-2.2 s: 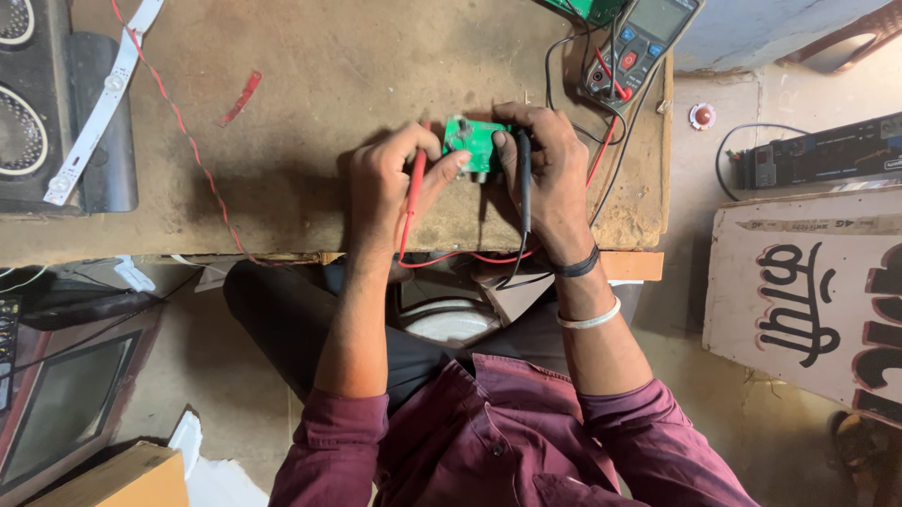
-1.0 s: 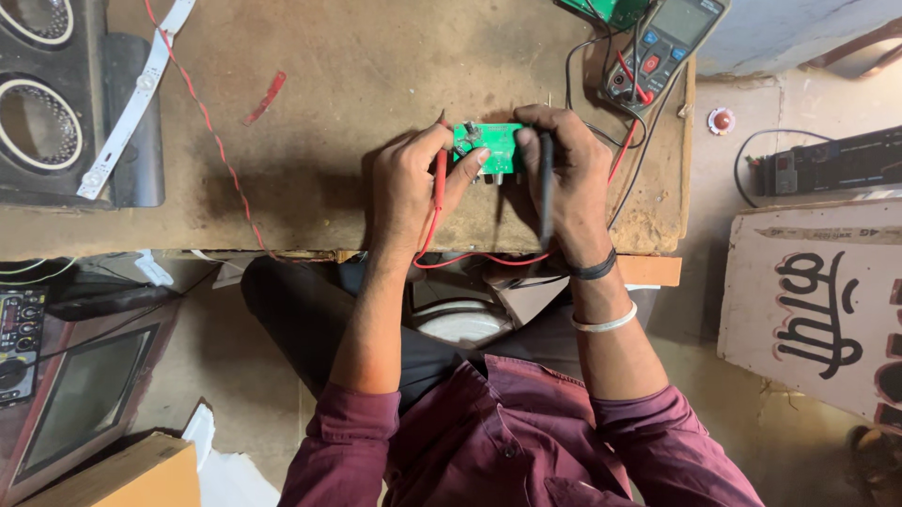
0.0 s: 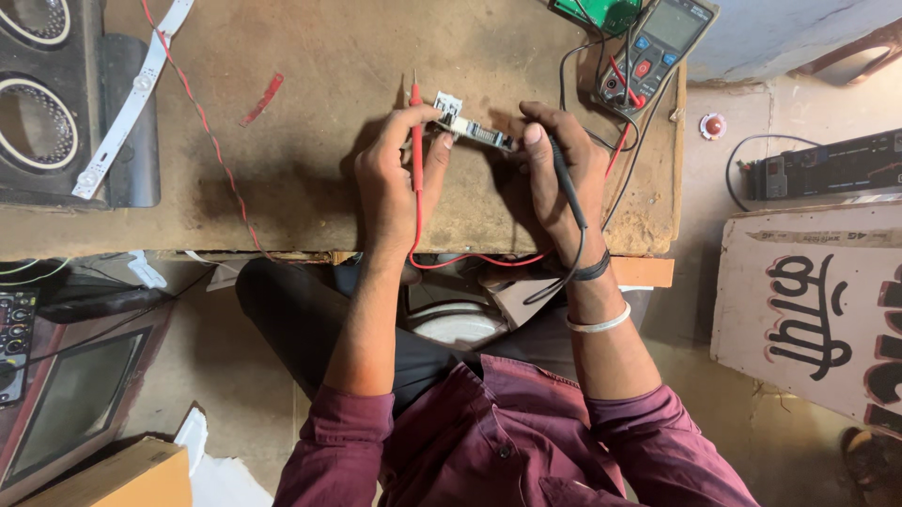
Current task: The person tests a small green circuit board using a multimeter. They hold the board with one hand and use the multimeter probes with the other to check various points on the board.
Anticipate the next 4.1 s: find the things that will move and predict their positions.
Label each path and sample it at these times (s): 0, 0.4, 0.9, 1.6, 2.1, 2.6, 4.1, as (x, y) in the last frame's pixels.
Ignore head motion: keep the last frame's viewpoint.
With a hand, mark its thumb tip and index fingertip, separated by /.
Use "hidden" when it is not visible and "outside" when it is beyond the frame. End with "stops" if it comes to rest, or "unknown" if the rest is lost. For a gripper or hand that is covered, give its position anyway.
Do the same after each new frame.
black multimeter probe: (565, 180) (555, 187) (532, 181) stops
left hand: (449, 137)/(434, 114) (468, 146)/(453, 116) (459, 134)/(449, 106) stops
right hand: (524, 127)/(525, 110) (521, 138)/(517, 116) (496, 166)/(506, 153) stops

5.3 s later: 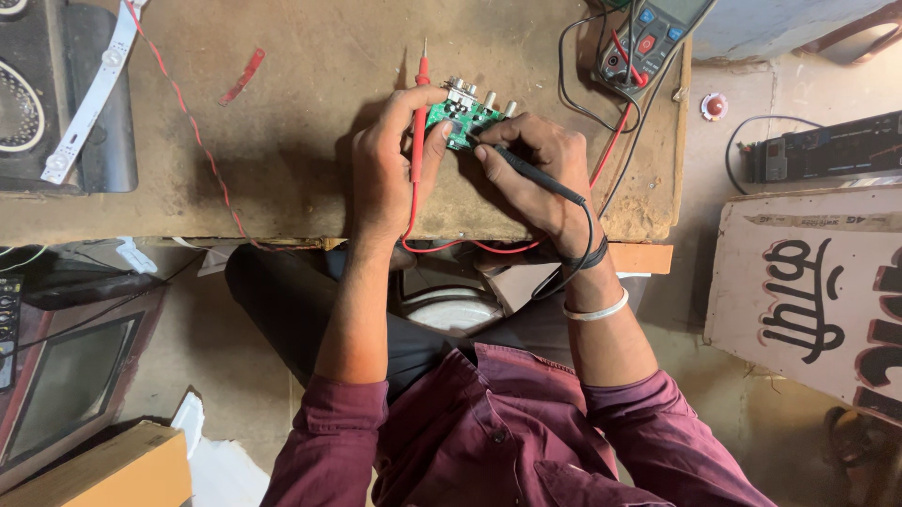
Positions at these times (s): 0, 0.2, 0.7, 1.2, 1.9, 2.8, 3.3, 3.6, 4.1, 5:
small green circuit board: (465, 118) (465, 118) (460, 140) (444, 164) (445, 147) (465, 145) (464, 143) (472, 146) (462, 137) (462, 127)
red multimeter probe: (419, 118) (420, 118) (409, 156) (387, 156) (387, 148) (411, 146) (413, 151) (423, 163) (410, 136) (392, 129)
black multimeter probe: (533, 173) (533, 173) (520, 192) (500, 218) (510, 200) (512, 198) (515, 198) (532, 198) (544, 174) (534, 178)
left hand: (451, 123)/(438, 94) (453, 121)/(440, 91) (437, 144)/(426, 120) (444, 137)/(427, 117) (410, 165)/(397, 143) (440, 148)/(427, 122) (441, 148)/(429, 122) (451, 149)/(441, 121) (440, 135)/(424, 107) (436, 132)/(412, 110)
right hand: (481, 155)/(490, 142) (478, 158)/(489, 141) (488, 183)/(486, 166) (476, 215)/(475, 198) (481, 195)/(485, 172) (478, 188)/(485, 170) (474, 186)/(482, 171) (484, 176)/(494, 158) (510, 130)/(520, 110) (504, 133)/(520, 114)

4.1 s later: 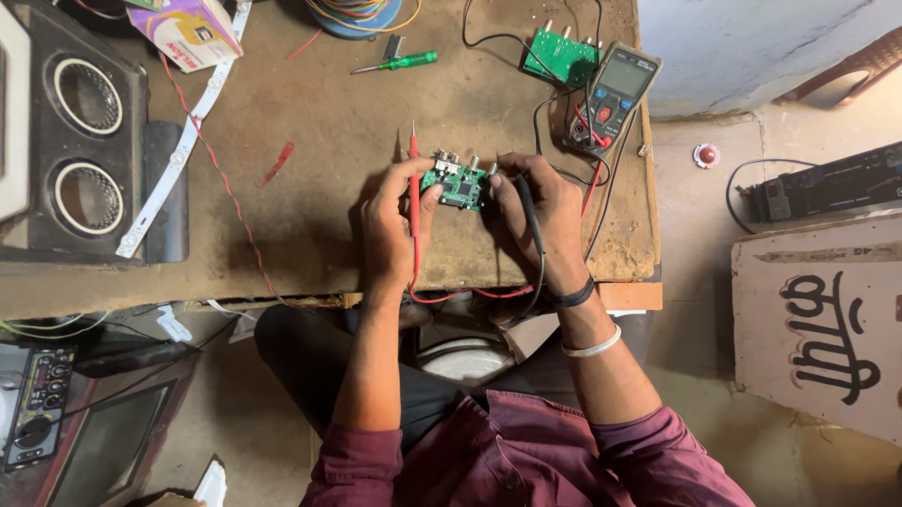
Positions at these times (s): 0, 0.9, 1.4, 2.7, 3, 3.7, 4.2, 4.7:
black multimeter probe: (530, 211) (521, 214) (518, 213) (511, 230) (510, 230) (509, 233) (516, 230) (514, 219)
left hand: (440, 184)/(425, 162) (436, 182)/(415, 165) (454, 199)/(428, 159) (456, 206)/(441, 171) (457, 205)/(443, 171) (454, 207)/(437, 172) (453, 205)/(435, 166) (451, 213)/(437, 172)
right hand: (498, 177)/(505, 160) (493, 179)/(505, 163) (483, 186)/(497, 158) (478, 203)/(480, 172) (478, 205)/(479, 176) (473, 201)/(490, 186) (473, 210)/(473, 193) (468, 196)/(471, 181)

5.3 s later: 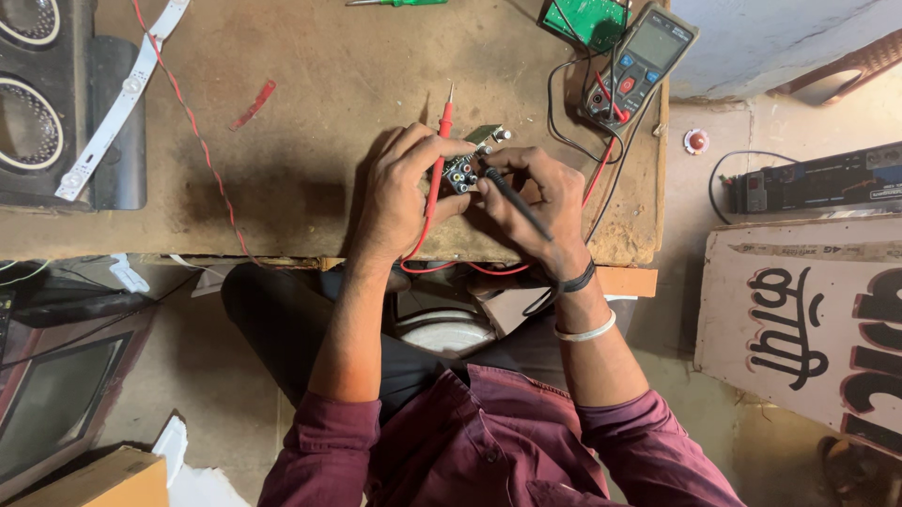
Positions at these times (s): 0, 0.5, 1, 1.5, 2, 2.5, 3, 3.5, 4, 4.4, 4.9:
small green circuit board: (471, 159) (465, 159) (461, 151) (470, 177) (460, 188) (459, 152) (454, 153) (455, 155) (459, 157) (452, 154) (452, 154)
red multimeter probe: (440, 155) (434, 158) (425, 151) (420, 155) (406, 140) (403, 147) (388, 142) (403, 146) stops
black multimeter probe: (514, 201) (493, 214) (548, 195) (553, 192) (545, 199) (528, 176) (521, 187) (517, 183) (531, 167) (526, 170) (516, 173)
left hand: (463, 206)/(466, 148) (462, 206)/(460, 151) (466, 176)/(454, 140) (460, 156)/(449, 138) (432, 133)/(431, 117) (430, 132)/(431, 106) (410, 128)/(423, 123) (431, 134)/(431, 136) (430, 133)/(431, 132) (431, 135)/(431, 143) (428, 133)/(429, 142)
right hand: (478, 180)/(499, 157) (464, 196)/(479, 165) (504, 171)/(516, 159) (513, 168)/(522, 156) (501, 189)/(504, 179) (493, 163)/(496, 146) (493, 172)/(492, 147) (488, 170)/(487, 146) (491, 153)/(499, 134) (491, 159)/(500, 139) (486, 164)/(494, 145)

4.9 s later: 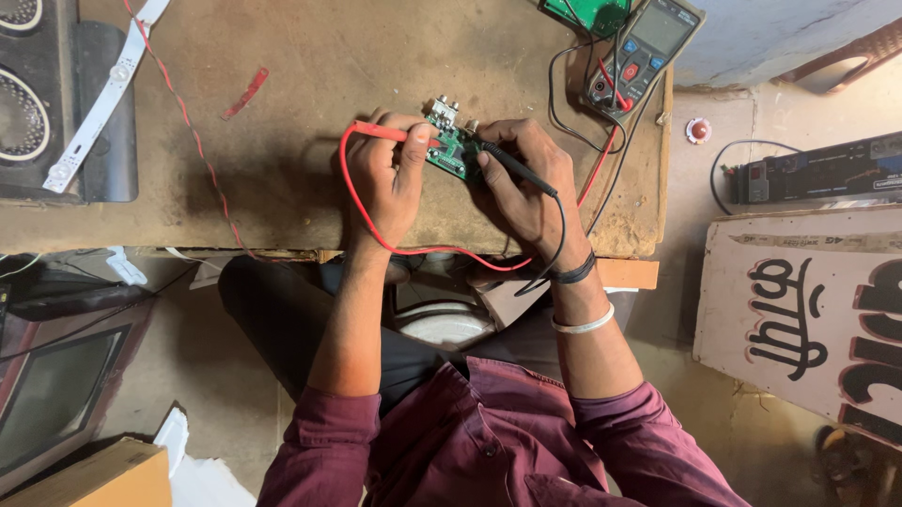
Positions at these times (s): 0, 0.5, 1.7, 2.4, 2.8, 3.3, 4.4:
red multimeter probe: (395, 134) (390, 132) (381, 130) (373, 129) (378, 128) (382, 131) (355, 122)
left hand: (425, 124)/(426, 133) (418, 122)/(423, 128) (410, 118)/(413, 125) (398, 114)/(408, 114) (403, 113)/(408, 114) (412, 115)/(415, 118) (380, 114)/(390, 121)

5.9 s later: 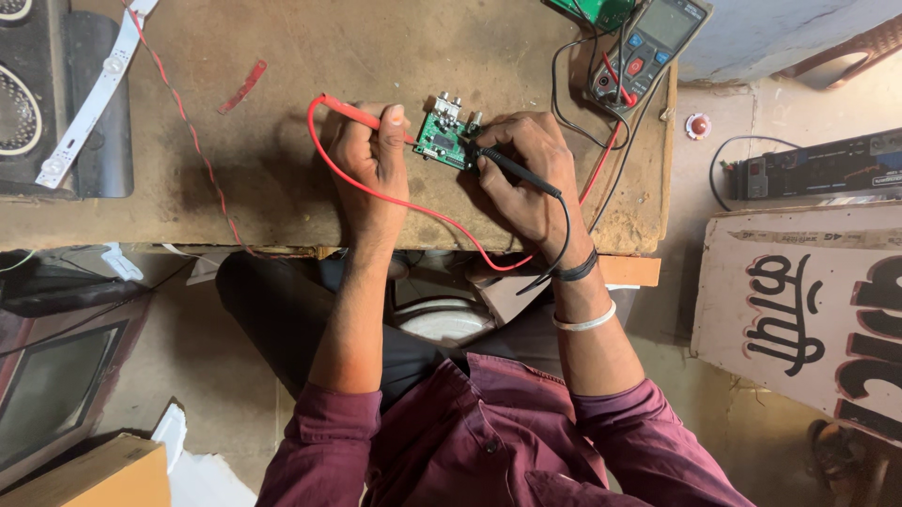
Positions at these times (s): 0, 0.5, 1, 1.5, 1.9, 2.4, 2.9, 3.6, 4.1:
small green circuit board: (448, 141) (448, 141) (448, 141) (448, 141) (448, 141) (448, 141) (448, 141) (462, 142) (466, 125)
red multimeter probe: (368, 120) (365, 120) (368, 120) (367, 118) (370, 120) (381, 126) (388, 124) (398, 130) (409, 136)
black multimeter probe: (519, 170) (519, 171) (519, 169) (522, 173) (519, 178) (520, 179) (521, 178) (547, 166) (525, 186)
left hand: (394, 108)/(400, 121) (392, 109)/(400, 121) (396, 108)/(403, 124) (395, 105)/(401, 122) (398, 108)/(403, 121) (414, 111)/(419, 118) (419, 110)/(421, 118) (427, 119)/(433, 110) (429, 123)/(435, 96)
right hand: (486, 164)/(488, 143) (486, 164)/(489, 142) (486, 165)/(490, 142) (488, 169)/(491, 147) (482, 175)/(485, 153) (483, 175)/(485, 154) (483, 174)/(486, 153) (507, 134)/(508, 105) (480, 157)/(485, 129)

